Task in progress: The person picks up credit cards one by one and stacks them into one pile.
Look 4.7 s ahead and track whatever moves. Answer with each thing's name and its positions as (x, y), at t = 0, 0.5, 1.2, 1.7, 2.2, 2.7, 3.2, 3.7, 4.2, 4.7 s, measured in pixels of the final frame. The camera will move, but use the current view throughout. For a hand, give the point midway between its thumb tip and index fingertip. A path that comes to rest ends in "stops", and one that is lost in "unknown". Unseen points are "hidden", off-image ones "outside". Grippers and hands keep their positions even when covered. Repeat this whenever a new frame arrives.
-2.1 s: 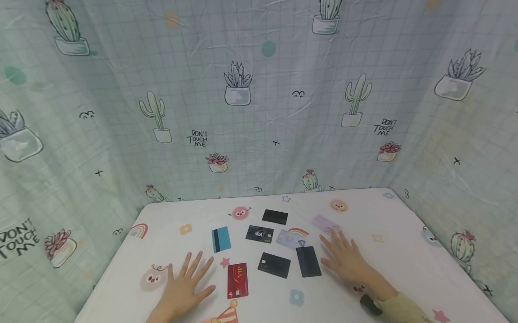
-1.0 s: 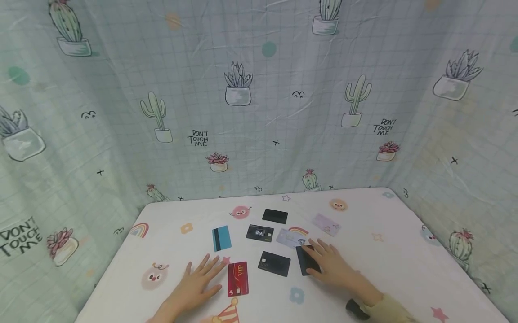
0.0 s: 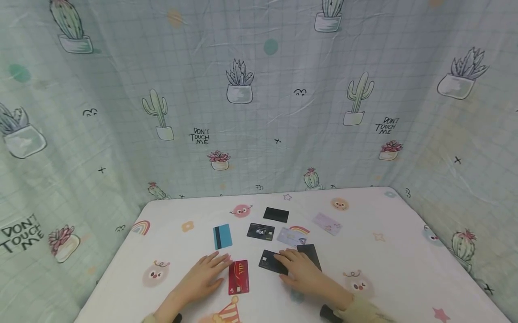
left hand: (227, 273) (230, 269) (238, 268) (236, 269) (237, 272) stops
right hand: (275, 267) (260, 274) (243, 293) (245, 293) (245, 289) (247, 283) (246, 283) (247, 278) stops

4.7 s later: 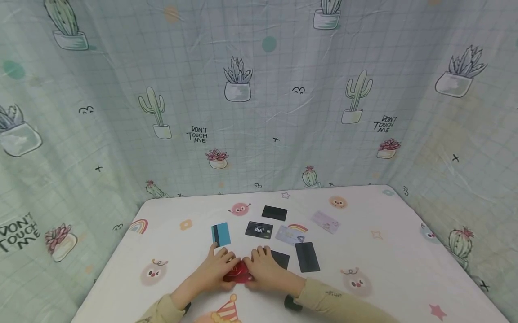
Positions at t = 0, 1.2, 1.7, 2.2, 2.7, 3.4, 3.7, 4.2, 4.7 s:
red VIP card: (240, 273) (242, 260) (241, 256) stops
left hand: (236, 273) (237, 264) (234, 258) stops
right hand: (243, 275) (247, 262) (246, 256) (247, 255) (247, 255) (247, 256) (247, 255) (249, 255) (255, 254)

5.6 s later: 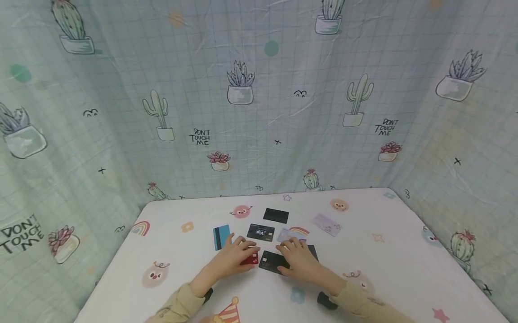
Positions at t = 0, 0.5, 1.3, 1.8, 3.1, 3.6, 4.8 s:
left hand: (255, 259) (262, 264) (269, 264) stops
right hand: (275, 259) (285, 264) (281, 266) (281, 265) (282, 268) (282, 267) (279, 264)

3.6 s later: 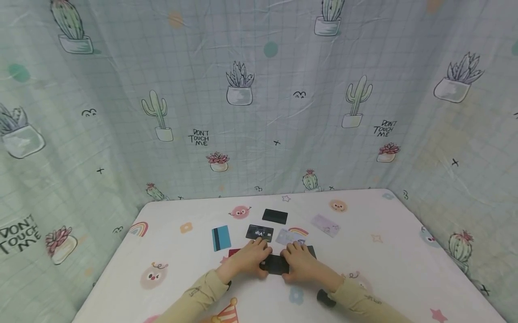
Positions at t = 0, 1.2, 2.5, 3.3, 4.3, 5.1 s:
black card with chip: (274, 265) (273, 262) (267, 262) (261, 263) (246, 260) (242, 257)
left hand: (268, 265) (266, 264) (256, 265) (247, 266) (233, 263) (228, 259)
right hand: (281, 268) (278, 264) (274, 263) (268, 263) (254, 260) (250, 257)

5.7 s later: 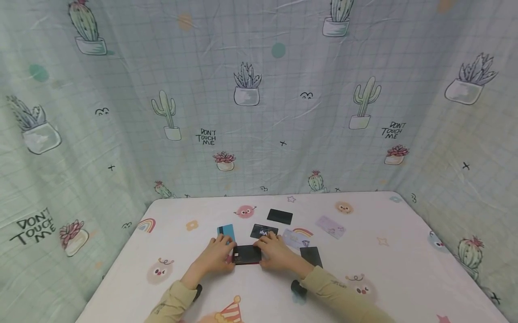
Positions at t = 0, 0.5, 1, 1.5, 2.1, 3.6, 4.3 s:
left hand: (233, 257) (233, 257) (233, 258) (233, 258) (234, 258) (216, 234) (219, 231)
right hand: (255, 255) (255, 256) (255, 257) (255, 257) (254, 258) (238, 245) (231, 242)

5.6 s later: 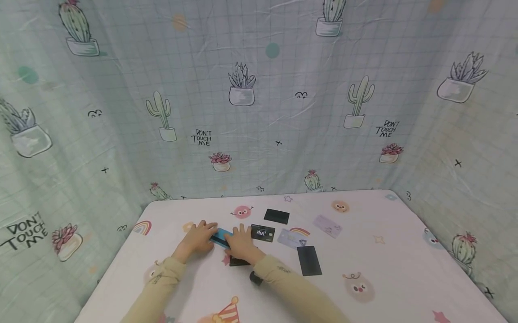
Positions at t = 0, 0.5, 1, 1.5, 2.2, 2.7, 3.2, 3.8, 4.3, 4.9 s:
blue card with black stripe: (223, 239) (221, 238) (222, 239) (223, 239) (224, 238) (224, 239) (225, 240) (232, 247) (237, 251) (240, 252)
left hand: (213, 238) (216, 237) (217, 237) (217, 238) (218, 239) (219, 240) (219, 241) (224, 250) (227, 254) (231, 255)
right hand: (224, 246) (225, 244) (227, 243) (228, 242) (230, 243) (228, 240) (229, 242) (237, 248) (242, 251) (246, 251)

